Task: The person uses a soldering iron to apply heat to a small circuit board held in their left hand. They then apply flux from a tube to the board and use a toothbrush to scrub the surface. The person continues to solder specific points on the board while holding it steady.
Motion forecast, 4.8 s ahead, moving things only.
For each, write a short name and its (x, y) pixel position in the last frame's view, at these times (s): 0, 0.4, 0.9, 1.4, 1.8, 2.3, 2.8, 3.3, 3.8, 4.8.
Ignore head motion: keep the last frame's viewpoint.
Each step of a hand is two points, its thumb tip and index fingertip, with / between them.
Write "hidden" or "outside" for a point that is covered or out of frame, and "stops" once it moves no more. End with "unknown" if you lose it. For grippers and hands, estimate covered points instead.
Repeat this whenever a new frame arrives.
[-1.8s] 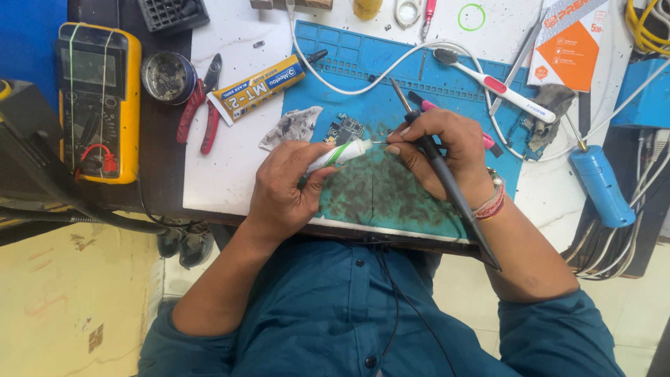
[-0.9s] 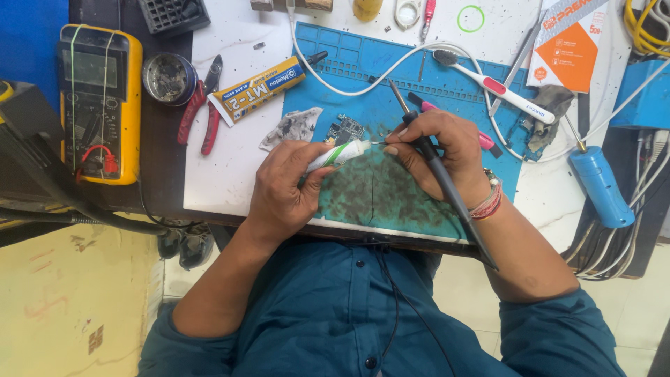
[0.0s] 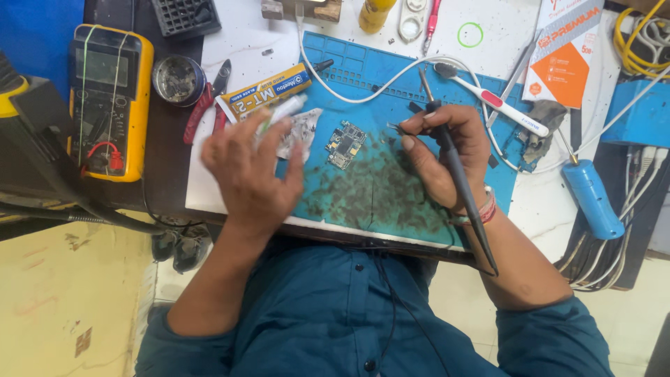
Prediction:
black soldering iron: (456, 170) (453, 184) (440, 191) (404, 198) (408, 194) (466, 164) (439, 177) (441, 179) (445, 182) (440, 186)
metal tweezers: (403, 130) (393, 157) (379, 160) (361, 185) (342, 175) (323, 158) (327, 158) (327, 158) (310, 152) (309, 112)
left hand: (303, 148)/(287, 125) (392, 182)/(388, 148) (375, 178)/(379, 175) (357, 186)/(362, 155) (346, 170)/(345, 157) (342, 152)/(340, 148) (345, 152)/(342, 147) (344, 152)/(342, 147) (329, 143)/(325, 132) (352, 163)/(349, 144)
right hand: (409, 141)/(432, 119) (398, 162)/(434, 127) (394, 139)/(423, 127) (378, 171)/(381, 164) (378, 163)/(390, 154) (414, 136)/(419, 123) (385, 149)/(393, 139) (384, 150)/(393, 143) (389, 150)/(397, 141) (395, 167)/(403, 157)

